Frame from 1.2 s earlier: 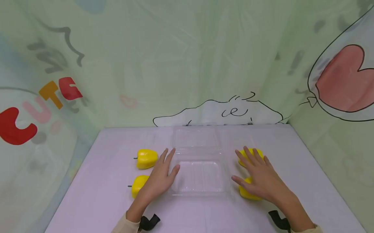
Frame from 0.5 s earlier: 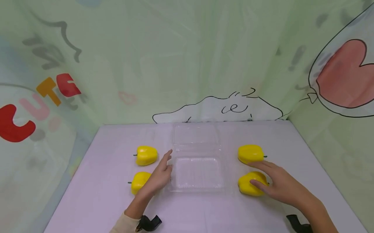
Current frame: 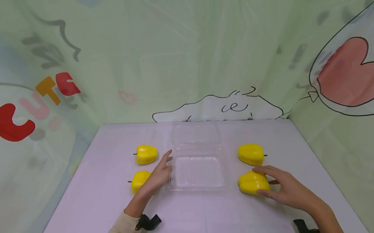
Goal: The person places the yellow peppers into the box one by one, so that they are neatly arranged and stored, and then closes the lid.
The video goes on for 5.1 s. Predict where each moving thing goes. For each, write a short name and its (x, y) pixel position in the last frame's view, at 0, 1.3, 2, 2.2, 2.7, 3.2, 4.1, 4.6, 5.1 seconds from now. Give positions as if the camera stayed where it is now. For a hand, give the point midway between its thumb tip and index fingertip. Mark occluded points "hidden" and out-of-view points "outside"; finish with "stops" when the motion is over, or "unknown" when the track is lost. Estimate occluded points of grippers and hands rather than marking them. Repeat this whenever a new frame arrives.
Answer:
yellow bell pepper: (254, 183) (254, 183) (255, 178) (253, 176) (244, 174) (233, 172) (219, 173) (216, 173) (212, 176)
right hand: (262, 181) (261, 182) (262, 178) (260, 176) (252, 174) (240, 172) (228, 173) (224, 174) (219, 175)

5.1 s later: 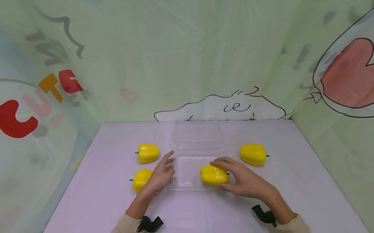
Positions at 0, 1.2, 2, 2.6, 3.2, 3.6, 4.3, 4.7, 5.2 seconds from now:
yellow bell pepper: (253, 155) (253, 155) (253, 155) (253, 155) (252, 154) (253, 154) (250, 153) (245, 152) (238, 152)
right hand: (221, 175) (220, 177) (246, 153) (260, 149) (262, 153) (263, 153) (260, 152) (255, 151) (248, 152)

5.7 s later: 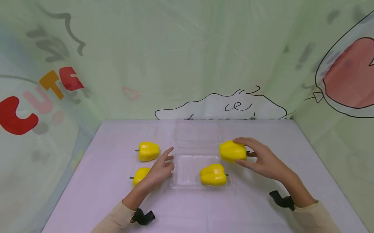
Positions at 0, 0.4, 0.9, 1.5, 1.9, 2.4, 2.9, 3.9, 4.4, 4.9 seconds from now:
yellow bell pepper: (233, 151) (226, 152) (220, 153) (216, 152) (213, 152) stops
right hand: (243, 152) (236, 152) (230, 153) (226, 152) (223, 153) stops

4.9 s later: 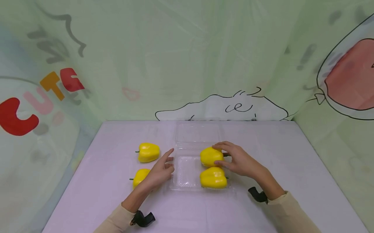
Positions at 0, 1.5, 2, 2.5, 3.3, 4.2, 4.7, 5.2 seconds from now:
right hand: (222, 156) (222, 157) (222, 157) (222, 157) (222, 157) (222, 157) (222, 157) (231, 154)

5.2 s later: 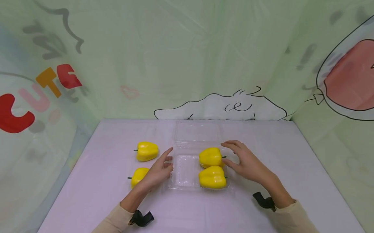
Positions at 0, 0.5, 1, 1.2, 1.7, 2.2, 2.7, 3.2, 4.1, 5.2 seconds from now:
left hand: (182, 157) (182, 157) (181, 157) (181, 157) (181, 157) (182, 157) (182, 157) (177, 154) (150, 173) (151, 177)
right hand: (230, 154) (237, 158) (235, 163) stops

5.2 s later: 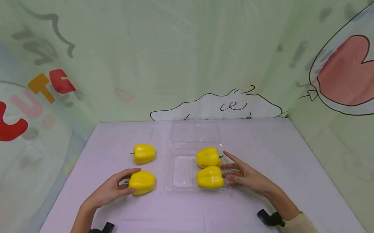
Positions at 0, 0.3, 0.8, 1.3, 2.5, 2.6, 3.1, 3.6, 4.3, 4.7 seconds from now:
yellow bell pepper: (142, 183) (142, 182) (144, 175) (149, 170) (175, 172) (176, 172) (181, 174) (184, 175) stops
left hand: (148, 179) (148, 179) (150, 173) (155, 169) (181, 170) (183, 170) (188, 171) (190, 172) (190, 174) (189, 176)

